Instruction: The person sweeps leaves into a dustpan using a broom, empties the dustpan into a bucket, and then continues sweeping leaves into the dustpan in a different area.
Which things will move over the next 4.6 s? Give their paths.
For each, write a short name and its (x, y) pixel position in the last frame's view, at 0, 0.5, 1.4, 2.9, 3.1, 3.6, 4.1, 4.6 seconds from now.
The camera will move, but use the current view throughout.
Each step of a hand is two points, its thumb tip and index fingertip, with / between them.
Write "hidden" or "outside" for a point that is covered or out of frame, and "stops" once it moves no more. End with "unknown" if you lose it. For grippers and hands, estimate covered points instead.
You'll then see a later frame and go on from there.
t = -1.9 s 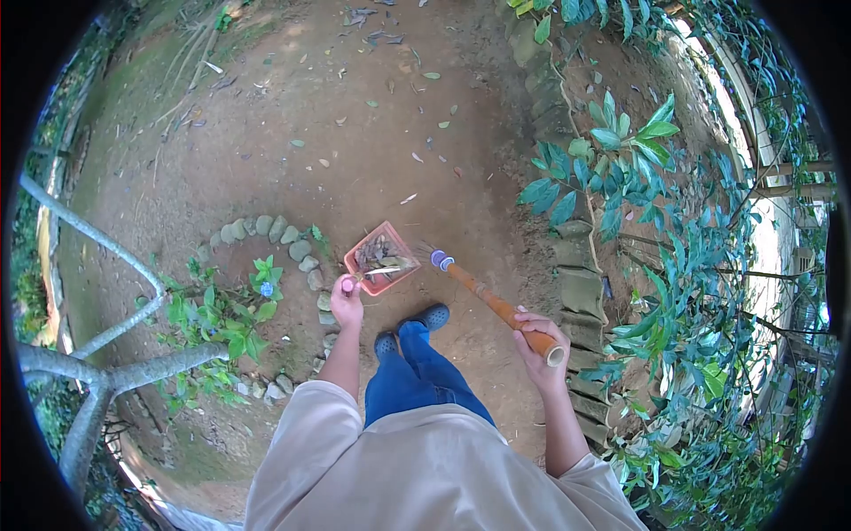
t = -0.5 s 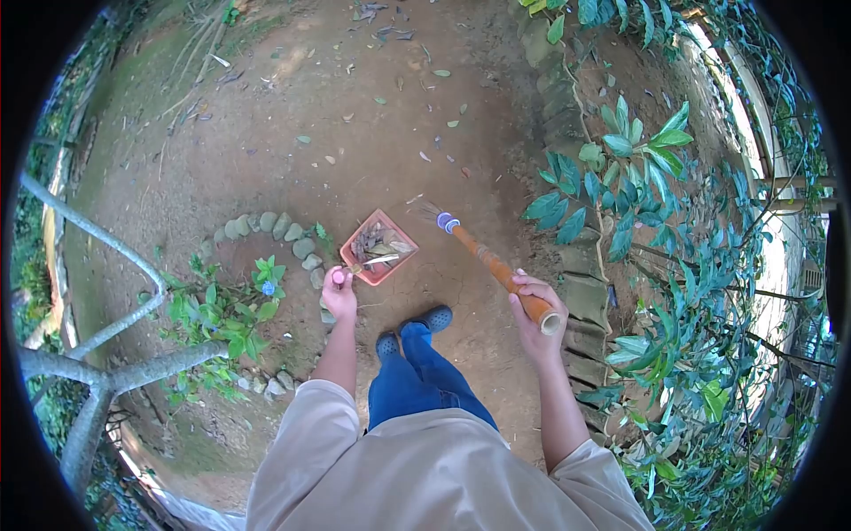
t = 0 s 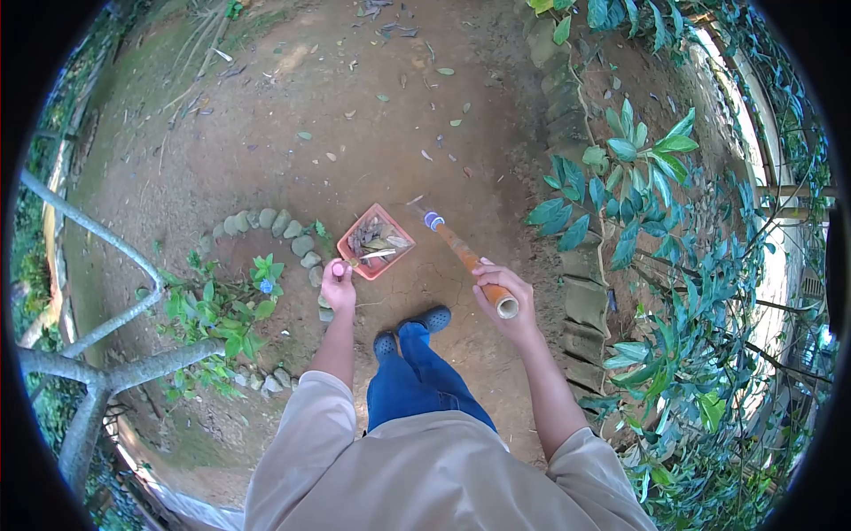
broom with bamboo handle: (457, 247) (490, 251) (519, 151) (462, 100) (465, 97) (487, 108) (471, 114) (478, 85)
orange long-handled dustpan: (375, 243) (383, 230) (394, 149) (381, 131) (380, 132) (390, 138) (392, 147) (371, 134)
left hand: (350, 269)/(340, 259) (351, 253)/(340, 242) (363, 163)/(356, 152) (356, 148)/(350, 138) (355, 149)/(348, 140) (362, 158)/(358, 146) (365, 161)/(361, 149) (348, 149)/(341, 139)
right hand: (476, 289)/(484, 283) (514, 311)/(528, 306) (518, 187)/(527, 182) (484, 129)/(492, 120) (507, 126)/(518, 117) (496, 140)/(504, 131) (499, 144)/(509, 135) (502, 120)/(512, 111)

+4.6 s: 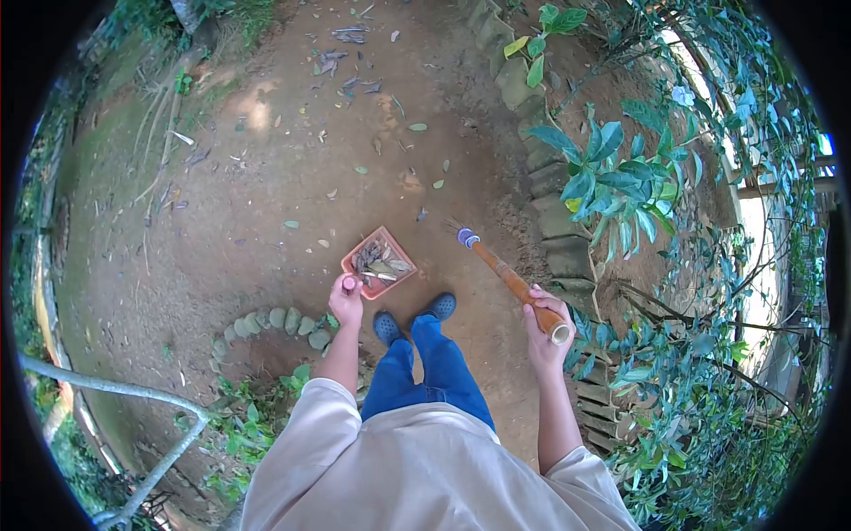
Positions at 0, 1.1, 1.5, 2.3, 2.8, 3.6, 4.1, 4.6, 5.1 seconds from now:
broom with bamboo handle: (500, 268) (460, 236) (410, 242) (268, 190) (317, 198) (368, 263) (358, 278) (372, 314) (429, 261)
orange long-handled dustpan: (379, 263) (369, 245) (336, 273) (304, 278) (310, 285) (344, 300) (349, 326) (352, 334) (361, 315)
left hand: (360, 283)/(350, 274) (350, 272)/(339, 265) (326, 304)/(313, 303) (334, 298)/(322, 304) (340, 301)/(329, 307) (364, 332)/(352, 335) (376, 354)/(366, 358) (383, 354)/(372, 358) (385, 346)/(373, 348)
right hand: (526, 308)/(536, 305) (512, 265)/(523, 256) (470, 263)/(480, 251) (306, 201)/(302, 194) (359, 178)/(353, 168) (415, 258)/(410, 251) (407, 273)/(404, 268) (417, 308)/(413, 304) (486, 249)/(488, 241)

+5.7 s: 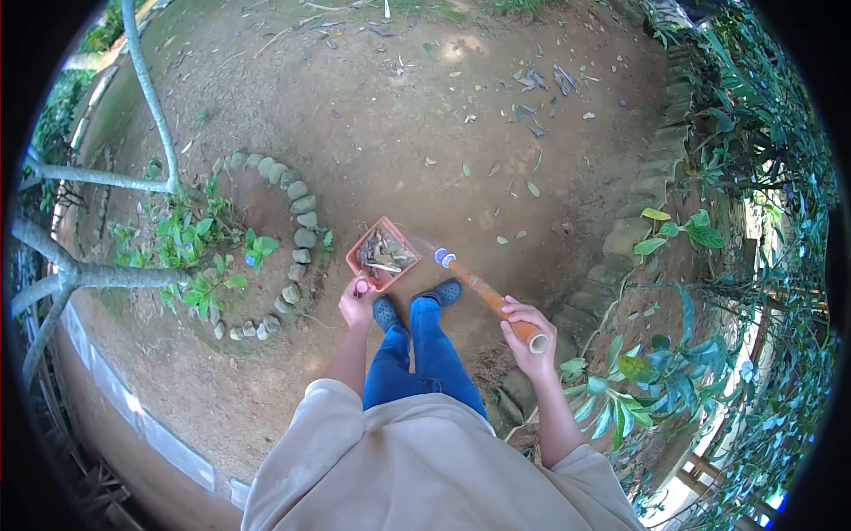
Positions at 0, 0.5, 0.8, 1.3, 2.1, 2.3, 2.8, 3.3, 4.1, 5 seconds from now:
broom with bamboo handle: (479, 287) (534, 272) (587, 261) (614, 251) (592, 229) (599, 215) (573, 189) (579, 197) (565, 258) (442, 288)
orange long-handled dustpan: (383, 255) (395, 246) (430, 226) (485, 205) (486, 188) (481, 176) (474, 162) (472, 161) (439, 187) (371, 233)
left hand: (373, 287)/(364, 278) (384, 276)/(374, 266) (411, 261)/(403, 249) (463, 233)/(459, 220) (463, 207)/(462, 193) (459, 194)/(457, 180) (447, 182)/(450, 170) (443, 175)/(444, 163) (399, 201)/(397, 187) (345, 250)/(342, 237)
right hand: (503, 324)/(510, 321) (570, 314)/(583, 308) (611, 301)/(623, 298) (619, 284)/(627, 282) (617, 284)/(632, 281) (619, 267)/(633, 266) (570, 216)/(580, 212) (600, 242)/(613, 242) (581, 298)/(593, 296) (464, 335)/(476, 333)

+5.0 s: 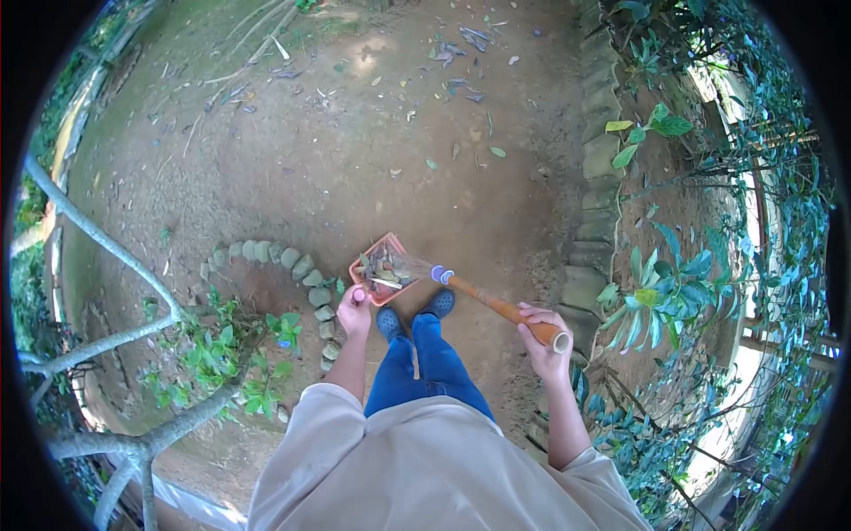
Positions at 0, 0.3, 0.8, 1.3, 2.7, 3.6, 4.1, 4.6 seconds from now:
broom with bamboo handle: (484, 297) (493, 295) (478, 231) (456, 126) (501, 90) (511, 79) (551, 86) (544, 80)
orange long-handled dustpan: (386, 269) (377, 269) (360, 235) (355, 186) (388, 119) (397, 116) (421, 101) (444, 93)
left hand: (370, 295)/(361, 286) (358, 293)/(350, 282) (340, 261)/(328, 250) (340, 211)/(329, 203) (368, 146)/(360, 137) (375, 130)/(370, 120) (397, 108)/(393, 96) (420, 101)/(417, 90)
right hand: (520, 326)/(529, 321) (536, 333)/(550, 328) (511, 261)/(519, 257) (484, 151)/(492, 145) (522, 110)/(529, 104) (544, 102)/(554, 97) (563, 105)/(570, 103) (553, 99)/(559, 94)

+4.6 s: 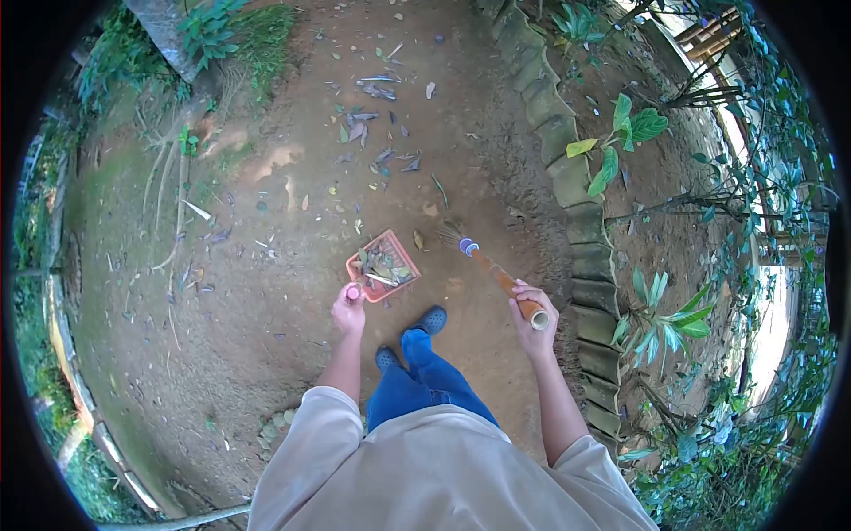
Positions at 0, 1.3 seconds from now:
broom with bamboo handle: (495, 272) (488, 290)
right hand: (513, 301)/(520, 298) (532, 318)/(545, 310)

